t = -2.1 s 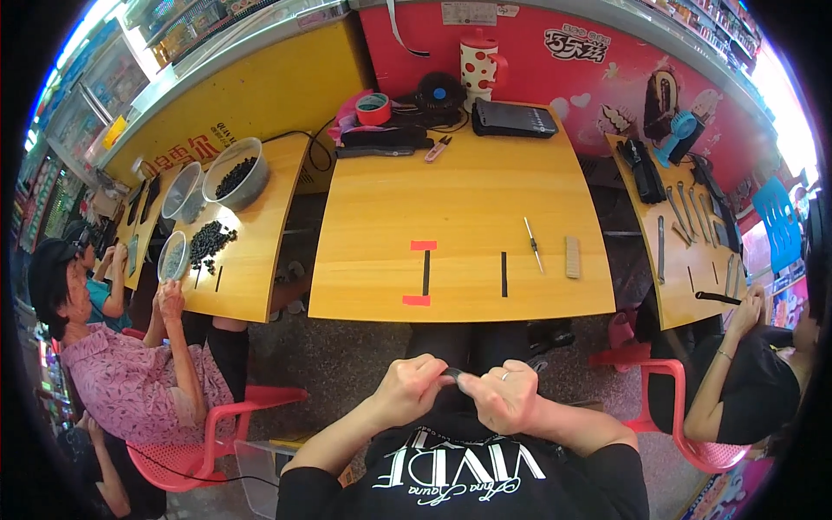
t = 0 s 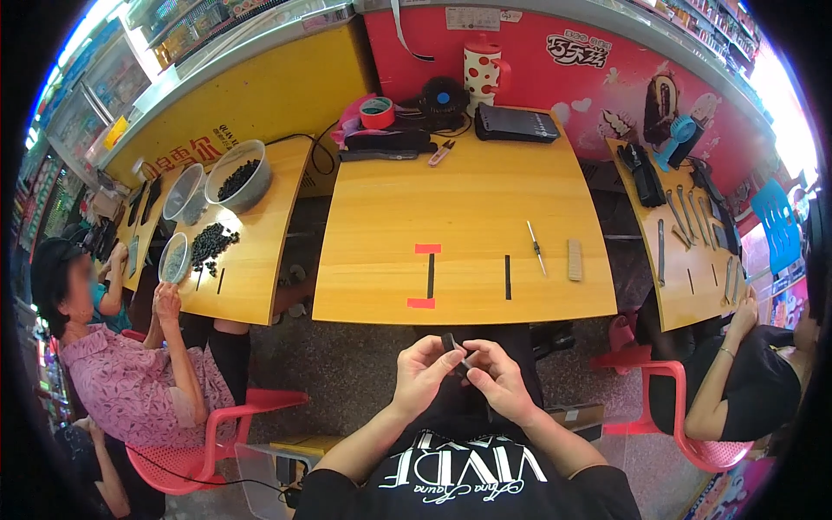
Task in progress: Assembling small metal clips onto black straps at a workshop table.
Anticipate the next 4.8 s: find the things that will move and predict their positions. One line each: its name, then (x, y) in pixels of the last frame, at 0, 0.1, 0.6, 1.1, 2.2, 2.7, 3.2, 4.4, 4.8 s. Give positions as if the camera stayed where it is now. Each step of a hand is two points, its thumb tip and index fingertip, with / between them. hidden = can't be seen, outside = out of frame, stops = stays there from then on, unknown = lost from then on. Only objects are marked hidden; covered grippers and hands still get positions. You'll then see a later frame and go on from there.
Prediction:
black strap with white logo: (460, 360) (471, 366) (498, 357) (494, 364) (491, 392) (479, 387) (485, 385) (484, 404) (479, 368)
left hand: (456, 354)/(460, 352) (461, 354)/(466, 352) (490, 373)/(497, 380) (482, 383)/(478, 377) (482, 404)/(495, 401) (481, 399)/(481, 386) (477, 404)/(486, 399) (462, 414)/(452, 435) (476, 375)/(489, 364)
right hand: (474, 365)/(463, 350) (480, 362)/(482, 335) (511, 307)/(512, 295) (513, 331)/(511, 324) (494, 354)/(490, 343) (491, 372)/(482, 361) (498, 349)/(489, 345) (520, 357)/(515, 351) (504, 293)/(508, 288)

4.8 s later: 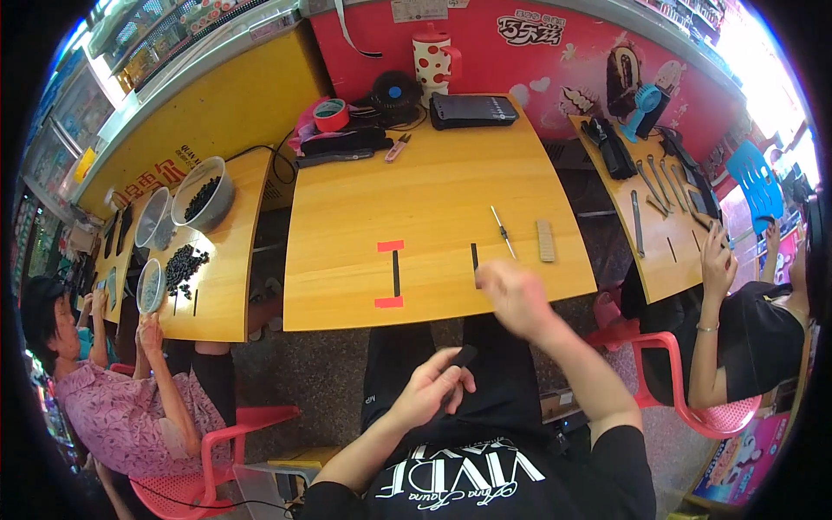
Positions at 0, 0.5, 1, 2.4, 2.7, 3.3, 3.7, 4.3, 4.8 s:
black strap with white logo: (460, 363) (444, 390) (443, 391) (441, 397) (442, 390) (451, 369) (456, 371) (461, 375) (452, 400)
thin metal pry tool with black grip: (503, 233) (490, 296) (471, 367) (463, 366) (461, 367) (468, 366) hidden hidden hidden
left hand: (457, 371)/(470, 358) (442, 356)/(467, 357) (441, 353)/(467, 358) (443, 363)/(460, 364) (447, 366)/(457, 365) (455, 375)/(457, 369) (457, 375)/(459, 369) (459, 387)/(461, 377) (452, 370)/(471, 371)
right hand: (477, 283)/(482, 277) (514, 222)/(521, 218) (478, 375)/(477, 368) (472, 387)/(472, 367) (473, 385)/(468, 366) (473, 368)/(470, 366) (466, 371)/(473, 366) (463, 376)/(474, 376) (464, 376)/(475, 377)

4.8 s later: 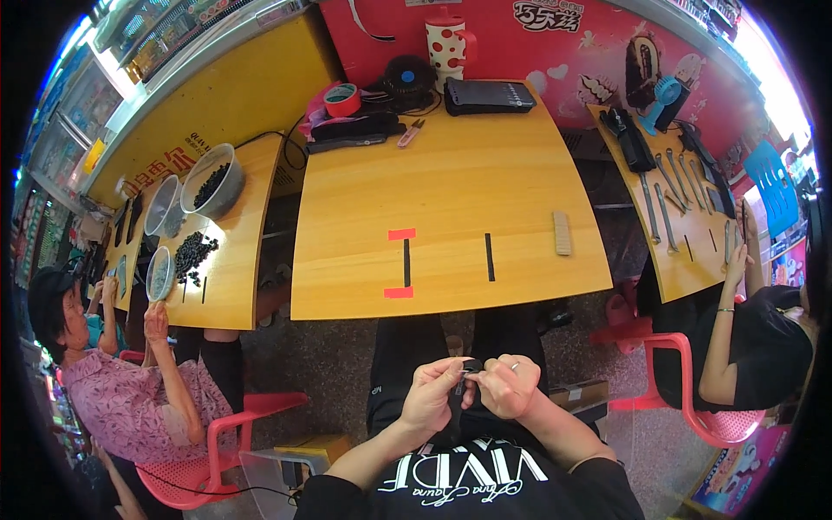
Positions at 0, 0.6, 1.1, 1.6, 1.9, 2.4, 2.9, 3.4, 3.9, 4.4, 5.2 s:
black strap with white logo: (458, 395) (444, 386) (442, 390) (442, 391) (441, 390) (439, 391) (439, 397) (441, 393) (445, 396) (430, 390) (447, 395)
thin metal pry tool with black grip: hidden (485, 347) (476, 355) (472, 357) (471, 356) (468, 365) (464, 376) (460, 371) hidden hidden hidden
left hand: (458, 365)/(478, 366) (444, 355)/(460, 350) (434, 356)/(460, 359) (437, 359)/(460, 360) (437, 358)/(459, 358) (440, 367)/(456, 359) (444, 371)/(456, 363) (443, 363)/(454, 357) (444, 365)/(461, 365) (422, 354)/(440, 358) (442, 365)/(461, 368)
right hand: (471, 372)/(481, 373) (465, 365)/(486, 350) (462, 365)/(489, 361) (463, 361)/(488, 363) (463, 361)/(488, 364) (468, 368)/(491, 366) (467, 378)/(493, 372) (463, 377)/(493, 375) (461, 376)/(492, 367) (463, 390)/(494, 379) (456, 374)/(482, 366)

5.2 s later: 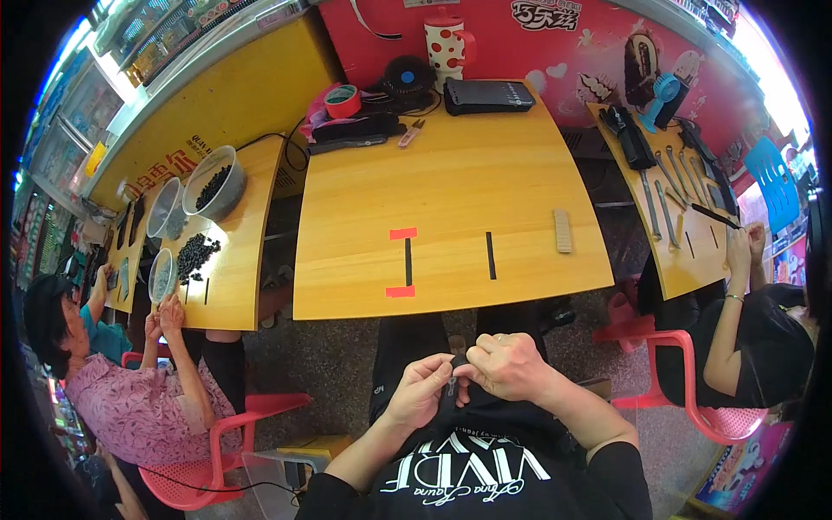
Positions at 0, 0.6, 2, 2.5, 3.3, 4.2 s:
black strap with white logo: (450, 393) (432, 375) (490, 142) (507, 122) (493, 128) (490, 129)
black strap with white logo: hidden hidden (416, 240) (458, 187) (450, 181) (429, 361)
left hand: (445, 363)/(463, 365) (411, 335)/(435, 346) (439, 172)/(446, 169) (463, 124)/(467, 137) (452, 136)/(447, 139) (405, 293)/(457, 296)
right hand: (458, 372)/(483, 364) (452, 415)/(487, 407) (551, 102)/(562, 140) (546, 113)/(553, 140) (532, 128)/(544, 142) (462, 335)/(467, 338)

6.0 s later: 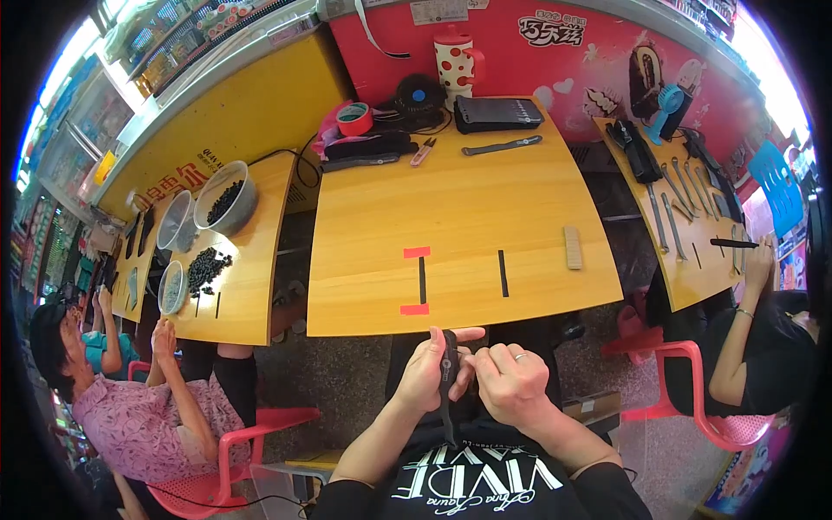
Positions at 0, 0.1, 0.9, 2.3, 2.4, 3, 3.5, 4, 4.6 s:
black strap with white logo: (446, 386) (446, 386) (458, 354) (469, 355) (473, 362) (467, 371) (454, 386) (460, 383) (472, 376)
thin metal pry tool with black grip: (472, 356) (472, 356) (480, 336) (486, 351) (487, 353) (492, 369) (478, 365) stops
left hand: (432, 325)/(481, 333) (431, 325)/(481, 335) (460, 350)/(480, 348) (471, 362)/(471, 368) (469, 364)/(470, 366) (462, 380)/(470, 376) (449, 355)/(480, 357) (459, 362)/(481, 362) (468, 375)/(479, 361)
right hand: (474, 362)/(483, 361) (474, 363)/(484, 363) (489, 343)/(500, 343) (485, 361)/(488, 357) (479, 371)/(481, 372) (496, 381)/(500, 370) (485, 370)/(483, 365) (486, 369)/(481, 359) (480, 377)/(493, 378)

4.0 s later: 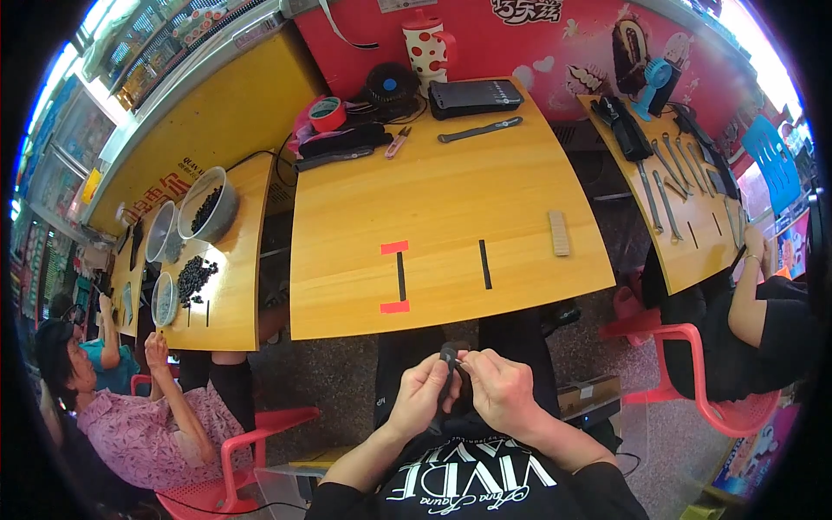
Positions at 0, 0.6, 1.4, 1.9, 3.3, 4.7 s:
black strap with white logo: (445, 381) (457, 372) (445, 397) stops
thin metal pry tool with black grip: (462, 363) (467, 363) (475, 364) (470, 364) (474, 373) (462, 391)
left hand: (442, 360)/(465, 358) (453, 372)/(464, 357) (437, 355)/(455, 344) (448, 368)/(464, 353) (453, 374)/(468, 360) (437, 357)/(455, 356)
right hand: (469, 366)/(463, 356) (464, 375)/(477, 376) (456, 384)/(481, 371) (466, 372)/(489, 364) (480, 371)/(496, 364) (466, 395)/(486, 389)

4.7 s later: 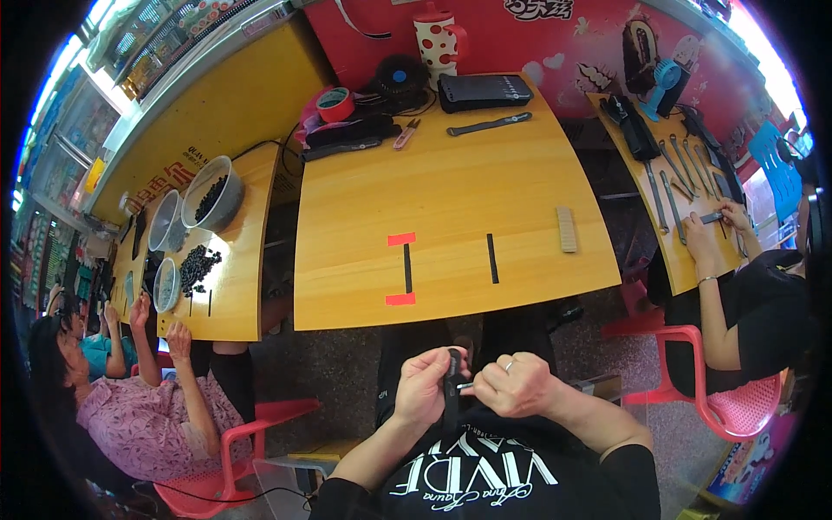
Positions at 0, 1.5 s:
black strap with white logo: (451, 393) (477, 256)
left hand: (442, 350)/(460, 351) (424, 269)/(435, 280)
right hand: (470, 390)/(491, 384) (563, 227)/(585, 248)

